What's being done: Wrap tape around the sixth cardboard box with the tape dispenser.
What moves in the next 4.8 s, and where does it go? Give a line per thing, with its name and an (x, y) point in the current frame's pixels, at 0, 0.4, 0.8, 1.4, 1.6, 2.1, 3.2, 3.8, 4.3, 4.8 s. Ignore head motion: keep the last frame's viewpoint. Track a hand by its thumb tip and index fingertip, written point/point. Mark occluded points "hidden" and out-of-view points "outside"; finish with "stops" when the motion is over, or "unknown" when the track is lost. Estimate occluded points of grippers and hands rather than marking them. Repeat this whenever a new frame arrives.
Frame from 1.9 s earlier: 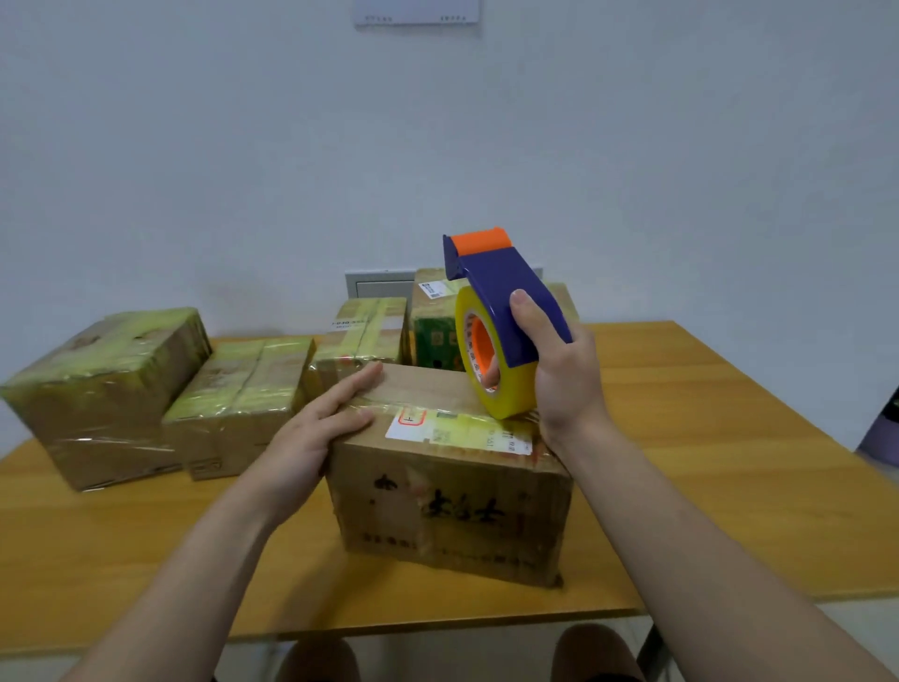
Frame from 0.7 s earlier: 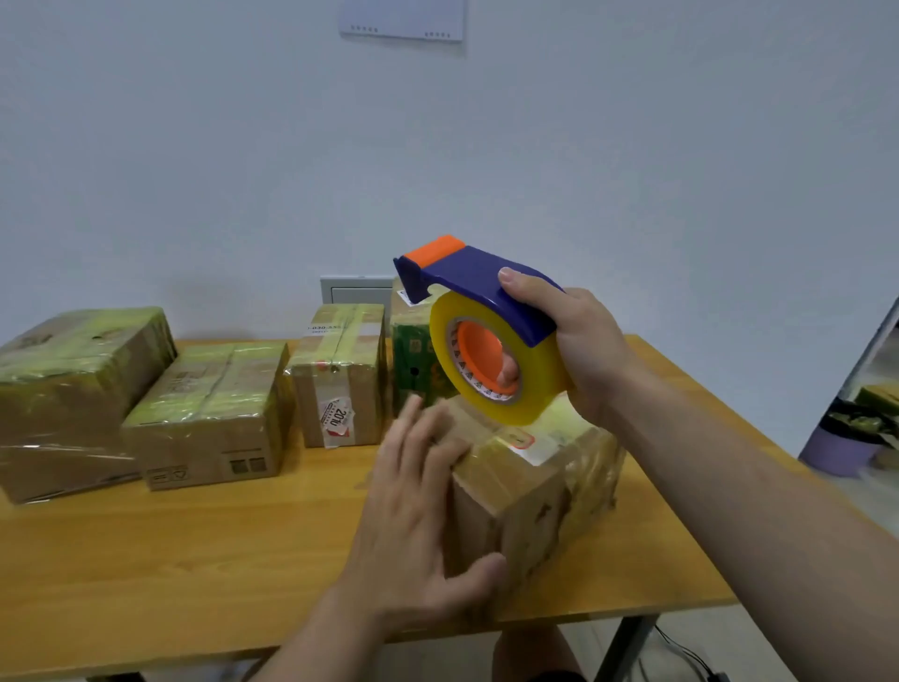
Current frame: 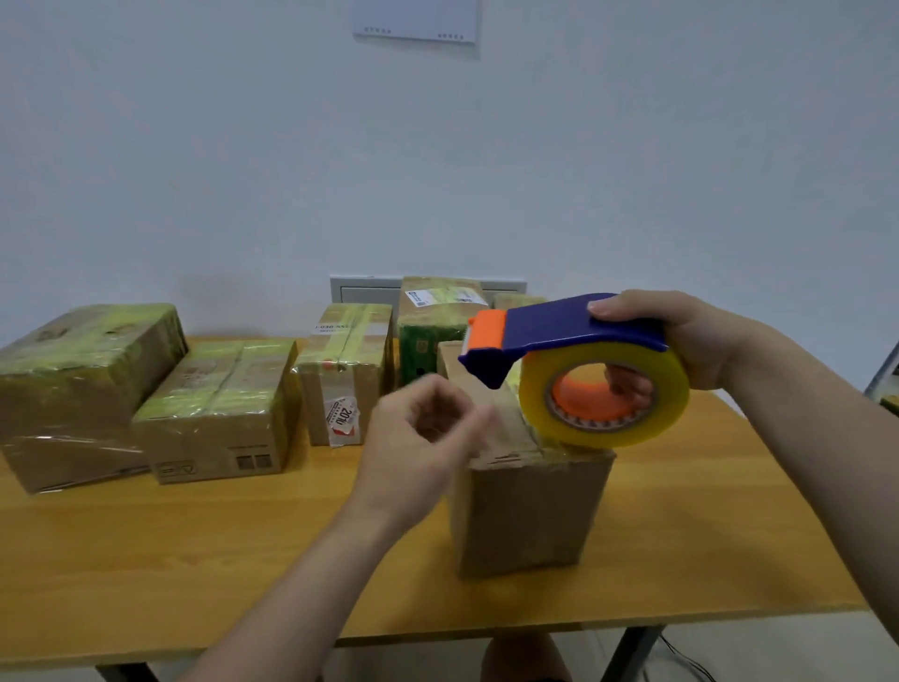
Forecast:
blue and orange tape dispenser with yellow tape roll: (583, 359) (588, 356) (589, 362) (594, 363) (594, 363) (645, 390) (672, 417) (663, 412) (683, 417) (715, 428)
left hand: (496, 403)/(479, 416) (473, 345)/(493, 367) (477, 366)/(494, 368) (476, 358)/(498, 367) (473, 377)/(491, 373) (484, 400)/(497, 405) (495, 455)/(474, 446) (447, 386)/(481, 386) (519, 376)/(527, 375) (547, 387)/(534, 374)
right hand: (589, 315)/(580, 357) (609, 323)/(591, 353) (612, 340)/(581, 348) (625, 331)/(591, 347) (621, 324)/(596, 352) (634, 319)/(619, 390) (658, 400)/(644, 419) (628, 386)/(630, 416) (669, 382)/(662, 421) (720, 399)/(722, 432)

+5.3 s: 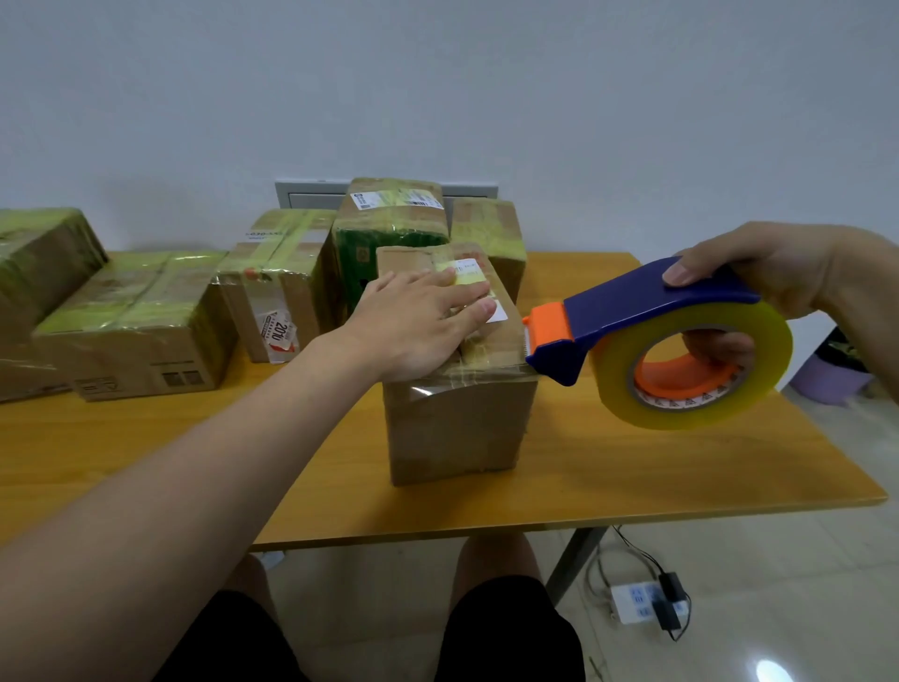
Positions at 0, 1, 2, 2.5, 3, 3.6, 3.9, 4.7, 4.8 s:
brown cardboard box with white label and black lettering: (454, 374) (439, 376) (439, 378) (446, 380) (443, 379) (429, 374) (431, 372) (439, 365) (447, 361)
blue and orange tape dispenser with yellow tape roll: (666, 337) (649, 369) (676, 342) (662, 312) (648, 283) (437, 202) (433, 211) (441, 211) (441, 210)
left hand: (489, 297)/(489, 280) (509, 313)/(526, 313) (530, 318)/(523, 319) (536, 323)/(530, 315) (501, 266)/(503, 277) (396, 285)/(405, 325) (449, 297)/(408, 341) (530, 373)/(432, 350) (524, 372)/(435, 352)
right hand: (679, 302)/(672, 350) (673, 336)/(641, 372) (662, 308)/(698, 345) unknown

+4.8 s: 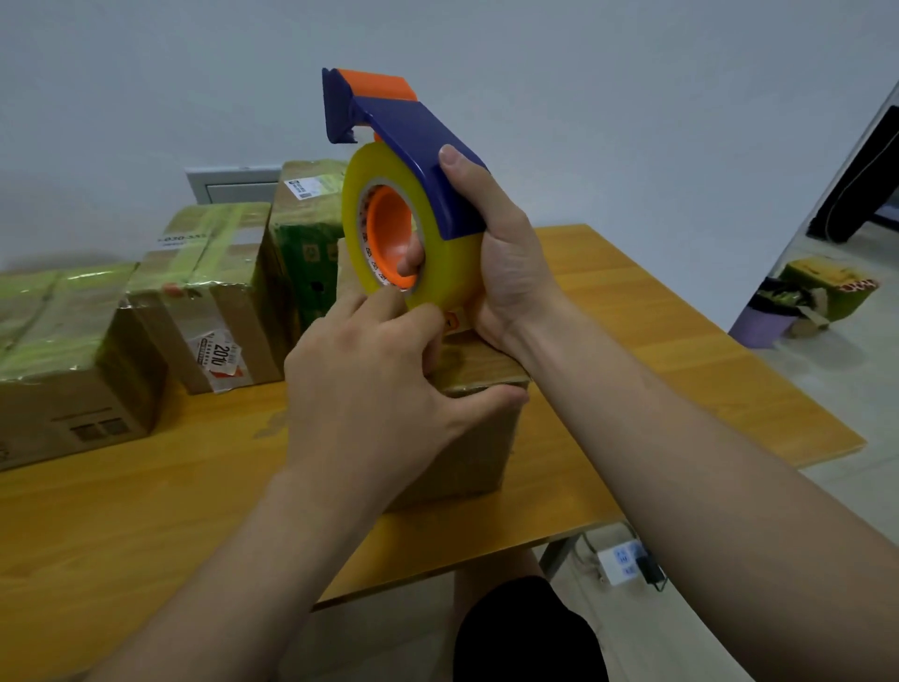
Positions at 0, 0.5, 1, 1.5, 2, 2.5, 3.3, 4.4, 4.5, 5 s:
brown cardboard box with white label and black lettering: (447, 382) (420, 369) (433, 386) (418, 389) (416, 386) (435, 379) (460, 440) (433, 383) (475, 384) (455, 406)
blue and orange tape dispenser with yellow tape roll: (410, 194) (410, 201) (404, 207) (405, 207) (403, 206) (410, 202) (465, 169) (526, 166) (525, 166) (484, 213)
left hand: (543, 385)/(429, 371) (538, 378)/(518, 384) (429, 391)/(413, 390) (314, 388)/(321, 378) (326, 404)/(339, 372) (497, 421)/(488, 372) (511, 445)/(436, 433) (613, 407)/(591, 335) (579, 405)/(606, 340) (426, 375)/(446, 340)
right hand: (436, 169)/(405, 176) (430, 176)/(401, 192) (430, 175)/(398, 191) (432, 172)/(402, 178) (433, 171)/(406, 173) (439, 161)/(395, 177) (495, 101)/(435, 169) (553, 101)/(506, 144) (555, 103)/(506, 145) (519, 139)/(472, 183)

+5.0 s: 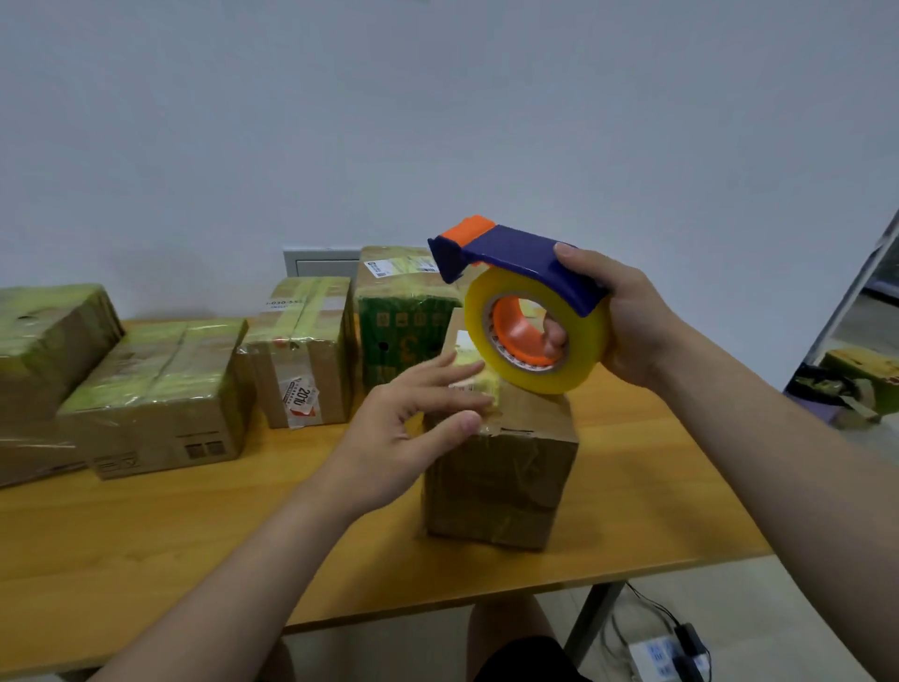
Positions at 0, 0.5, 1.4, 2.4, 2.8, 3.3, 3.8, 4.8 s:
blue and orange tape dispenser with yellow tape roll: (527, 301) (574, 318) (532, 327) (596, 357) (655, 382) (665, 387) (656, 399) (721, 441)
left hand: (479, 416)/(494, 392) (426, 394)/(448, 357) (479, 413)/(463, 357) (452, 356)/(464, 357) (430, 378)/(434, 380) (439, 398)/(436, 408) (422, 380)/(431, 372) (564, 387)/(515, 346)
right hand: (554, 254)/(518, 279) (592, 260)/(563, 313) (546, 270)/(531, 319) (609, 291)/(579, 354) (653, 311)/(654, 378) (660, 337)/(655, 393) (651, 359)/(634, 405) (756, 415)/(706, 448)

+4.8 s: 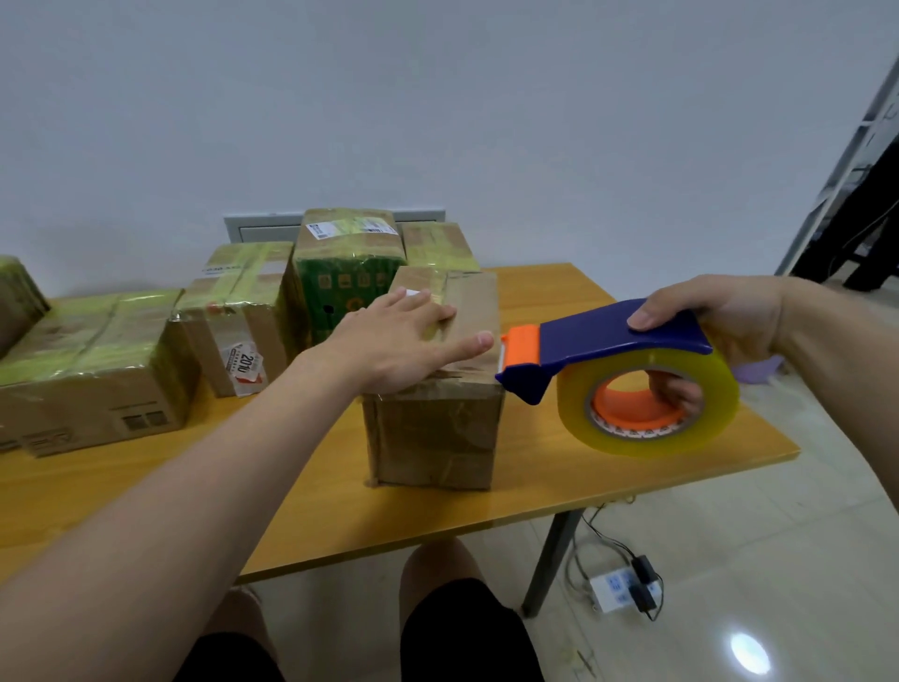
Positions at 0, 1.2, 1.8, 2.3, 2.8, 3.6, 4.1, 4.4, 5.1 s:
blue and orange tape dispenser with yellow tape roll: (627, 371) (653, 383) (642, 361) (632, 340) (638, 364) (608, 293) (439, 218) (425, 229) (434, 231)
left hand: (489, 332)/(454, 299) (498, 355)/(454, 311) (499, 358)/(451, 310) (501, 363)/(452, 312) (509, 365)/(449, 313) (465, 305)/(451, 314) (438, 307)/(413, 355) (383, 313)/(407, 355) (454, 329)/(444, 357)
right hand: (648, 341)/(619, 381) (672, 356)/(639, 375) unknown

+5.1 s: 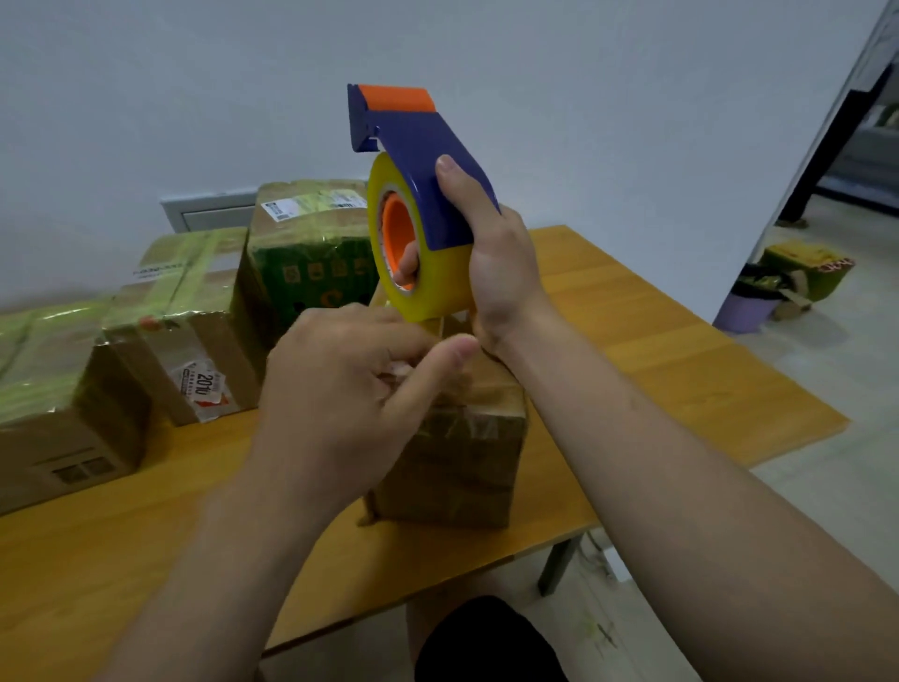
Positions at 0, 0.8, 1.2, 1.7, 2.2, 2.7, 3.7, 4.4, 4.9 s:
brown cardboard box with white label and black lettering: (452, 411) (449, 405) (448, 410) (446, 403) (400, 394) (414, 395) (450, 403) (496, 378) (476, 400)
blue and orange tape dispenser with yellow tape roll: (424, 204) (427, 201) (416, 202) (409, 194) (392, 197) (427, 195) (491, 152) (655, 369) (708, 392)
left hand: (471, 342)/(455, 372) (457, 407)/(474, 373) (484, 407)/(496, 380) (496, 406)/(512, 374) (544, 406)/(534, 412) (553, 406)/(529, 407) (475, 394)/(448, 348) (496, 333)/(482, 322) (439, 328)/(434, 351)
right hand: (437, 173)/(403, 219) (445, 172)/(408, 217) (439, 173)/(402, 204) (441, 173)/(406, 196) (441, 176)/(406, 199) (453, 174)/(415, 210) (427, 213)/(481, 192) (592, 378)/(645, 356) (499, 281)/(523, 265)

